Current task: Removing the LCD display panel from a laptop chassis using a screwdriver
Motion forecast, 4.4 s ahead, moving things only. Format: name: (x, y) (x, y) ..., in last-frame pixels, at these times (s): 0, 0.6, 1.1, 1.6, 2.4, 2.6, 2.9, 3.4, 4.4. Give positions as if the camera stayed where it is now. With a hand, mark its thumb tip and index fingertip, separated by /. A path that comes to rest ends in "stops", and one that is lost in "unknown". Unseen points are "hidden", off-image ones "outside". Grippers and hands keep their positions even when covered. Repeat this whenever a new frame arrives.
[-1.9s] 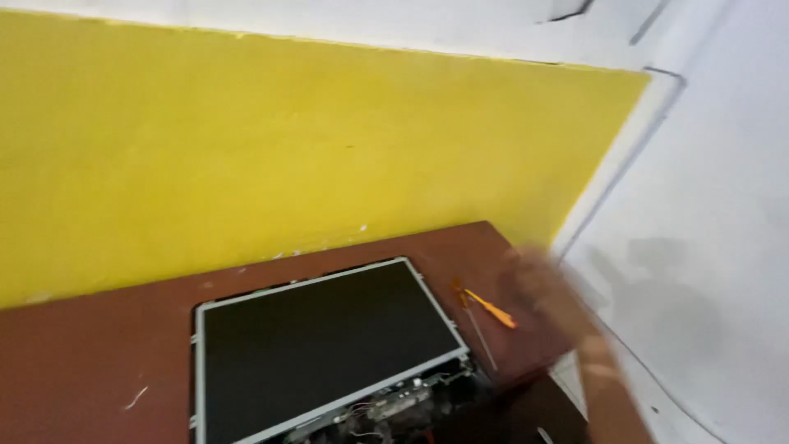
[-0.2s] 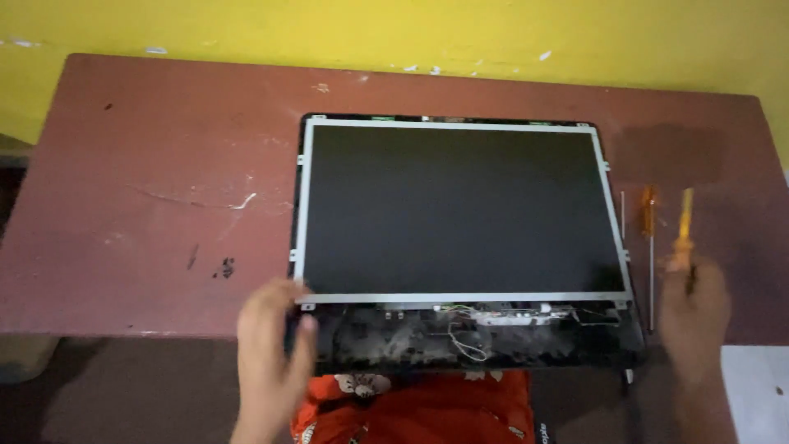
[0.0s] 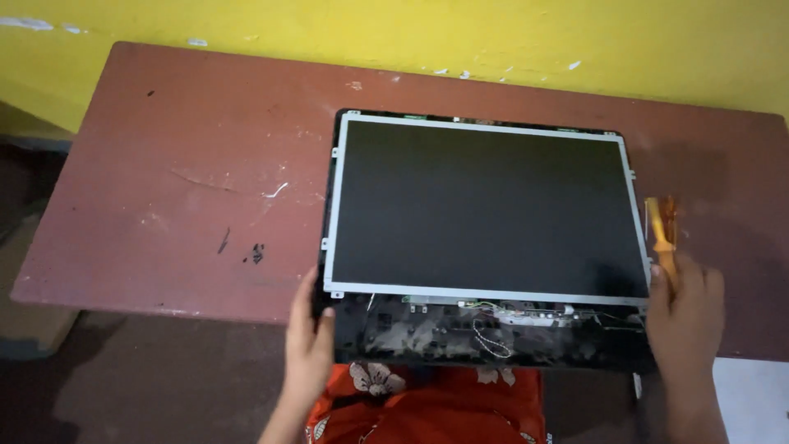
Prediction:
yellow screwdriver with red cap: (666, 257) (539, 341) (509, 332) (584, 334) (566, 345) (467, 319) (379, 304) (379, 304) (320, 283)
right hand: (658, 271)/(673, 256) (551, 353)/(567, 323) (512, 343)/(523, 327) (593, 340)/(622, 325) (574, 346)/(594, 333) (491, 340)/(505, 318) (381, 311)/(386, 289) (379, 307)/(386, 287) (324, 318)/(297, 299)

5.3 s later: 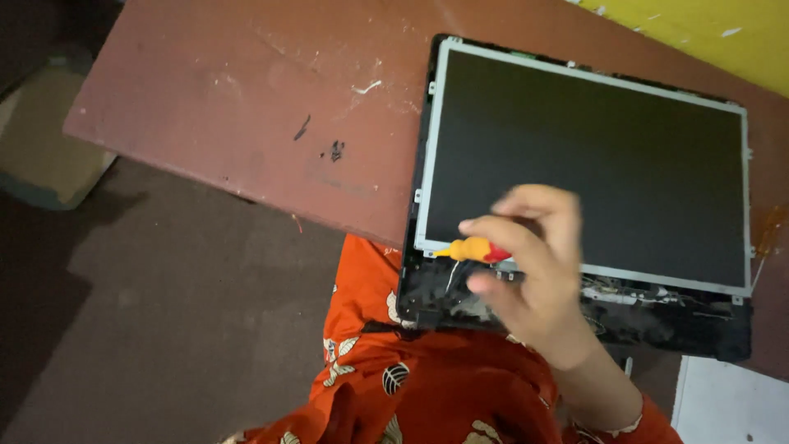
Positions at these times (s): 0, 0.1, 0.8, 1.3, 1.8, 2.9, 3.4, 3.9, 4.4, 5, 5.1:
laptop LCD panel in black chassis: hidden (590, 193) (590, 210) stops
yellow screwdriver with red cap: (471, 250) (472, 248) (439, 268) (453, 256) (443, 236) (464, 246) (468, 241) (441, 271) (454, 242) (462, 248) (464, 244)
right hand: (481, 283)/(466, 226) (475, 259)/(472, 213) (479, 265)/(458, 208) (442, 262)/(439, 203) (430, 255)/(442, 248) (456, 253)/(435, 253) (456, 252)/(438, 253) (442, 275)/(420, 262) (439, 262)/(432, 252) (453, 262)/(450, 237) (442, 261)/(441, 242)

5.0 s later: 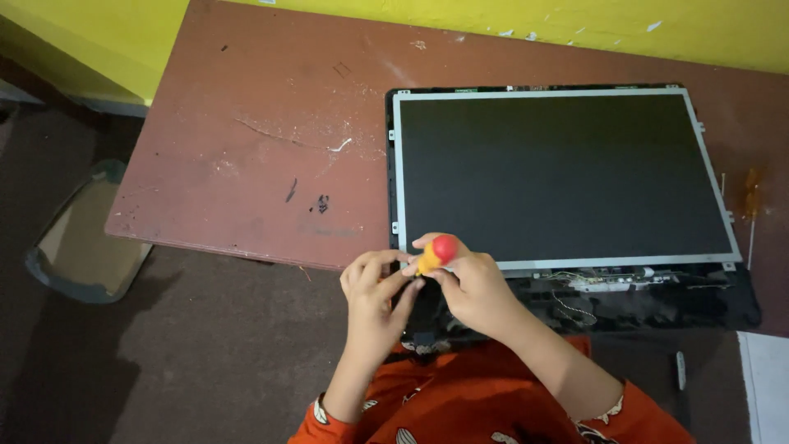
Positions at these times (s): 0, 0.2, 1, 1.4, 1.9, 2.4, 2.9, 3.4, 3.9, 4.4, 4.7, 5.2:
yellow screwdriver with red cap: (432, 259) (431, 255) (454, 250) (448, 255) (493, 253) (401, 321) (397, 326) (469, 207) (448, 219) (437, 233) (436, 232) (437, 212)
left hand: (418, 279)/(418, 271) (422, 278)/(414, 276) (409, 281)/(405, 270) (410, 277)/(408, 275) (341, 250)/(337, 248) (338, 220)/(332, 216) (338, 276)/(341, 266) (419, 299)/(420, 267) (418, 300)/(423, 269) (417, 302)/(421, 271) (420, 305)/(428, 278) (418, 305)/(418, 281)
right hand: (426, 272)/(419, 252) (415, 273)/(410, 257) (433, 269)/(414, 270) (420, 280)/(415, 263) (432, 253)/(448, 253) (372, 300)/(370, 284) (384, 298)/(388, 288) (428, 229)/(423, 231) (415, 233)/(409, 228) (423, 236)/(413, 218) (418, 239)/(419, 244) (418, 236)/(415, 225)

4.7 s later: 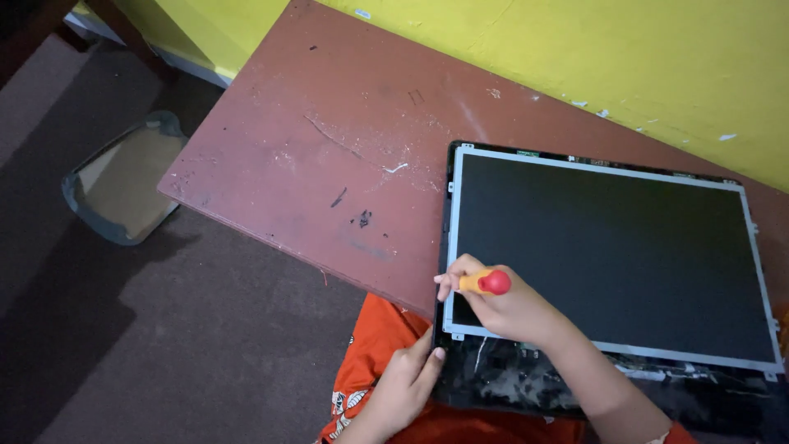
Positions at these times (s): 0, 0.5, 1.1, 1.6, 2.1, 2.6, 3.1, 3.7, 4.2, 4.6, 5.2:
yellow screwdriver with red cap: (477, 282) (482, 263) (480, 262) (470, 273) (461, 272) (464, 286) (479, 282) (488, 271) (490, 262) (485, 266) (480, 269)
left hand: (441, 348)/(453, 322) (438, 347)/(440, 320) (489, 279)/(487, 244) (482, 300)/(464, 218) (489, 318)/(467, 256) (483, 302)/(483, 242) (404, 289)/(411, 278) (426, 299)/(434, 288) stops
right hand: (458, 284)/(457, 290) (457, 280)/(458, 270) (477, 280)/(473, 271) (459, 293)/(463, 230) (455, 287)/(452, 272) (448, 288)/(446, 272) (449, 280)/(447, 274) (450, 277)/(453, 267) (455, 274)/(457, 262) (460, 275)/(450, 260) (455, 278)/(455, 264)

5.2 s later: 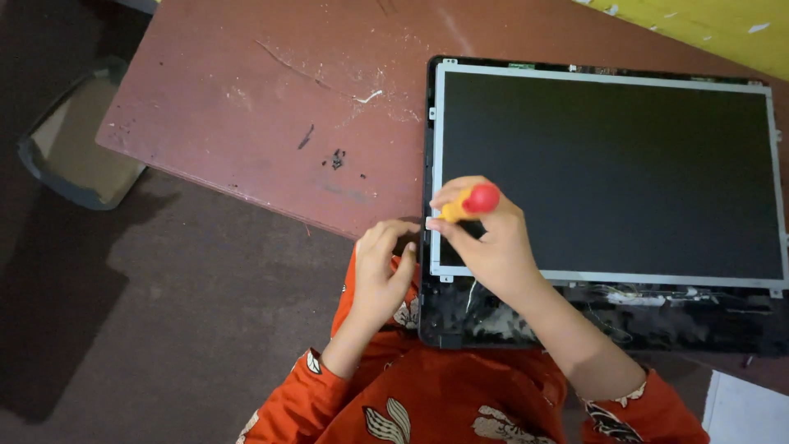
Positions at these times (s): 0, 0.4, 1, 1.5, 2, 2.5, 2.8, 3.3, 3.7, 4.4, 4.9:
laptop LCD panel in black chassis: (609, 203) (609, 203) (609, 203) (609, 203) (610, 214) (641, 235) stops
yellow screwdriver with red cap: (462, 206) (481, 211) (500, 194) (504, 185) (512, 203) (533, 230) (511, 236) (497, 243) (468, 258) (464, 237) (459, 247)
tiny black screw: hidden (430, 222) hidden hidden (367, 174) stops
left hand: (411, 246)/(419, 231) (426, 229)/(426, 216) (355, 183)/(357, 182) (353, 181)/(361, 171) (444, 305)/(438, 309) (516, 401)/(502, 410) (472, 337)/(472, 343) (436, 296)/(444, 303) (428, 274)/(427, 217) (470, 298)/(426, 191) (488, 315)/(459, 201)
right hand: (435, 218)/(434, 203) (448, 217)/(443, 194) (451, 201)/(454, 191) (456, 197)/(459, 188) (469, 227)/(470, 212) (483, 244)/(480, 240) (472, 242)/(467, 239) (470, 248)/(453, 243) (459, 268)/(451, 247) (456, 250)/(453, 197) (438, 257)/(441, 254)

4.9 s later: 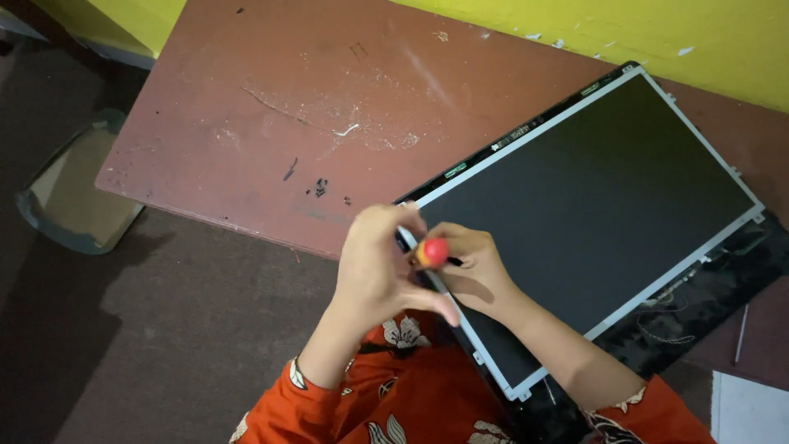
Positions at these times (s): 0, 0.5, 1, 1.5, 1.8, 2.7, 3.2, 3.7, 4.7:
yellow screwdriver with red cap: (427, 255) (420, 255) (440, 232) (449, 225) (453, 256) (438, 246) (431, 252) (446, 250) (449, 242)
left hand: (455, 315)/(421, 213) (444, 274)/(421, 214) (409, 266)/(394, 240) (418, 263)/(420, 253) (420, 265)/(411, 265) (409, 259)/(406, 263) (413, 260)/(407, 258) (416, 271)/(410, 258) (418, 267)/(412, 263)
right hand: (410, 267)/(413, 264) (415, 273)/(412, 259) (428, 252)/(417, 234) (436, 246)/(433, 219) (419, 260)/(419, 240) (433, 257)/(411, 233) (429, 265)/(423, 249) (426, 261)/(424, 247) (420, 259)/(423, 244)

